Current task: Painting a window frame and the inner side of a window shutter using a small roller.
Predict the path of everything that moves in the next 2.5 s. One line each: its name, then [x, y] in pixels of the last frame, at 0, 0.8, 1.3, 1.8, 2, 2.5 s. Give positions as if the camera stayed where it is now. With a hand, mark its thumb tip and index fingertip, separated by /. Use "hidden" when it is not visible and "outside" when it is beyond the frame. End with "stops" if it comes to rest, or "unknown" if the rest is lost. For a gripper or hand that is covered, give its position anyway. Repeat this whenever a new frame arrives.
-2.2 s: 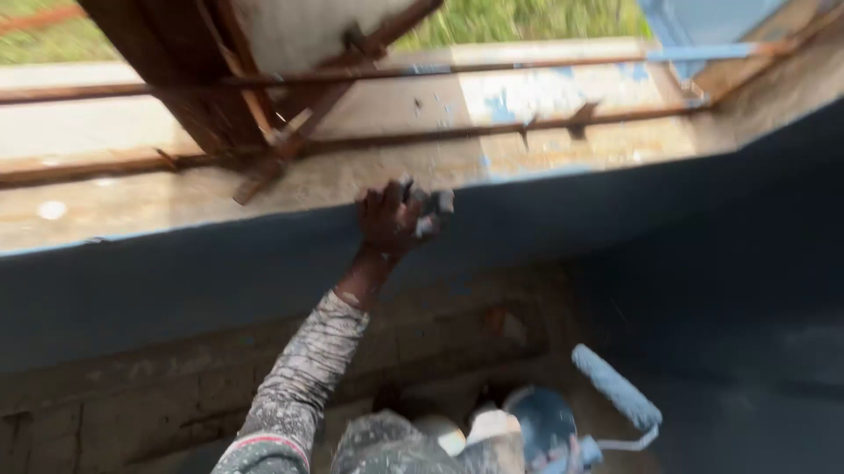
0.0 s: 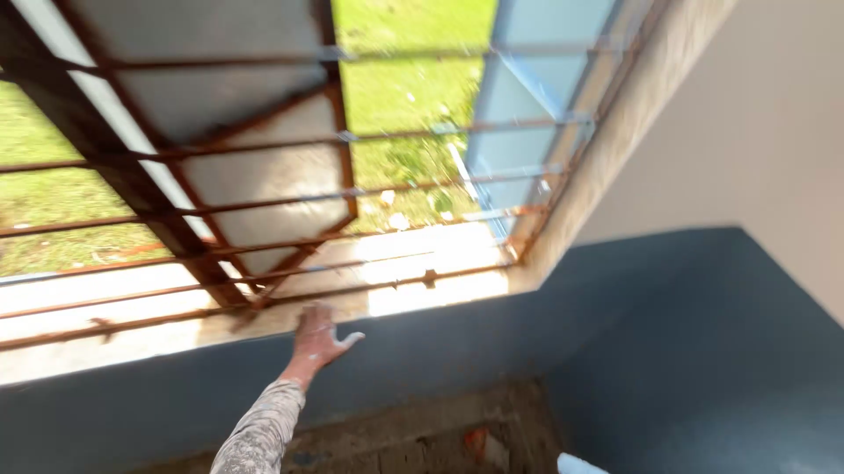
left hand: [361, 337]/[335, 302] outside outside outside outside/[269, 3] outside/[268, 21]

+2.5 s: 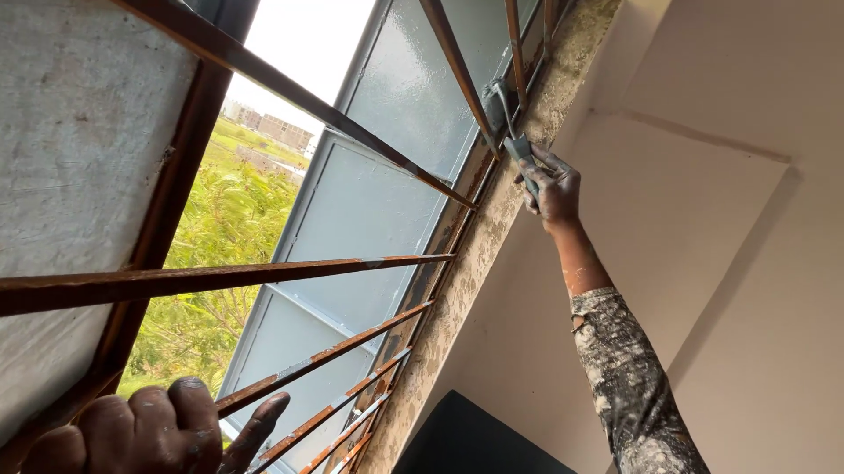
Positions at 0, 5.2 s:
small paint roller with blue-grey handle: [501, 116] [536, 19]
right hand: [523, 164]/[524, 143] [591, 44]/[579, 28]

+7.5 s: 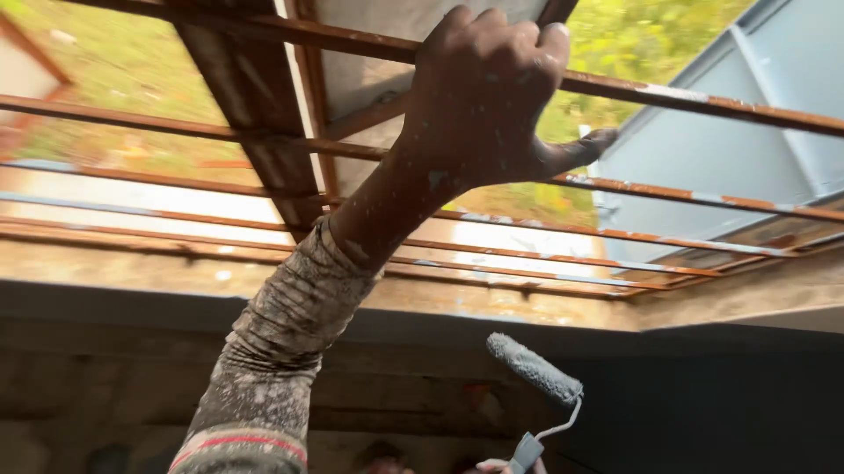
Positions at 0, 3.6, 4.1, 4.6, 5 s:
small paint roller with blue-grey handle: [543, 377] [806, 197] outside hidden hidden
left hand: [608, 133]/[526, 65] outside unknown
right hand: [535, 426]/[564, 413] [742, 374]/[715, 320] [685, 85]/[653, 105] outside outside

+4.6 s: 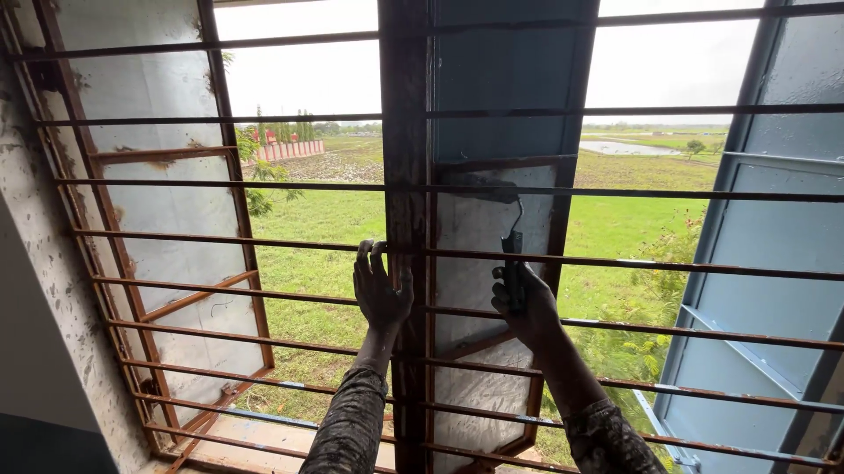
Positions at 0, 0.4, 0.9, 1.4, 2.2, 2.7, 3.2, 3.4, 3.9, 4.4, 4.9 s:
small paint roller with blue-grey handle: [491, 195] [484, 177] [478, 183] [481, 176] [492, 180] [507, 183] [525, 179] [517, 181] [535, 204] [578, 176] [538, 182]
right hand: [528, 263]/[514, 264] [520, 245]/[516, 257] [527, 248]/[524, 261] [521, 243]/[509, 247] [541, 242]/[529, 241] [559, 240]/[547, 236] [575, 232]/[561, 231] [577, 231]/[567, 240] [612, 251]/[600, 258] [609, 257]/[616, 248] [554, 258]/[555, 229]

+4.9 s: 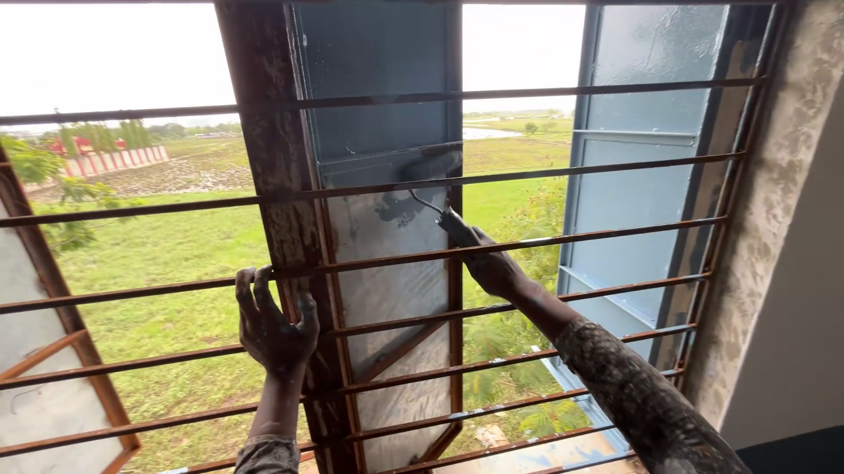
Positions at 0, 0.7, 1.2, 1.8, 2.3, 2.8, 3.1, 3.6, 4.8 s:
small paint roller with blue-grey handle: [427, 171] [421, 159] [429, 159] [442, 158] [379, 140] [430, 157] [428, 154] [419, 163] [385, 187]
right hand: [457, 249]/[453, 219] [453, 232]/[453, 194] [456, 232]/[453, 197] [481, 229]/[467, 202] [446, 219]/[428, 192] [465, 229]/[461, 196] [439, 236]/[441, 198] [428, 246]/[430, 210] [417, 291]/[412, 251]

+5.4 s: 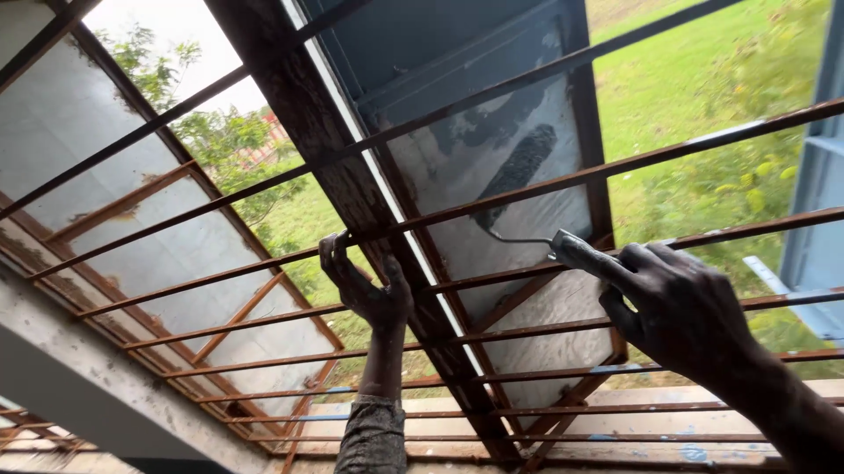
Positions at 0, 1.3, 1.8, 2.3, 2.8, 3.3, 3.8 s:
small paint roller with blue-grey handle: [512, 182] [519, 47] [524, 56] [521, 70] [517, 51] [518, 76] [578, 61]
right hand: [601, 286]/[560, 229] [575, 140]/[569, 96] [588, 146]/[585, 110] [585, 149]/[576, 114] [585, 137]/[577, 96] [586, 162]/[569, 135] [650, 156]/[650, 132]

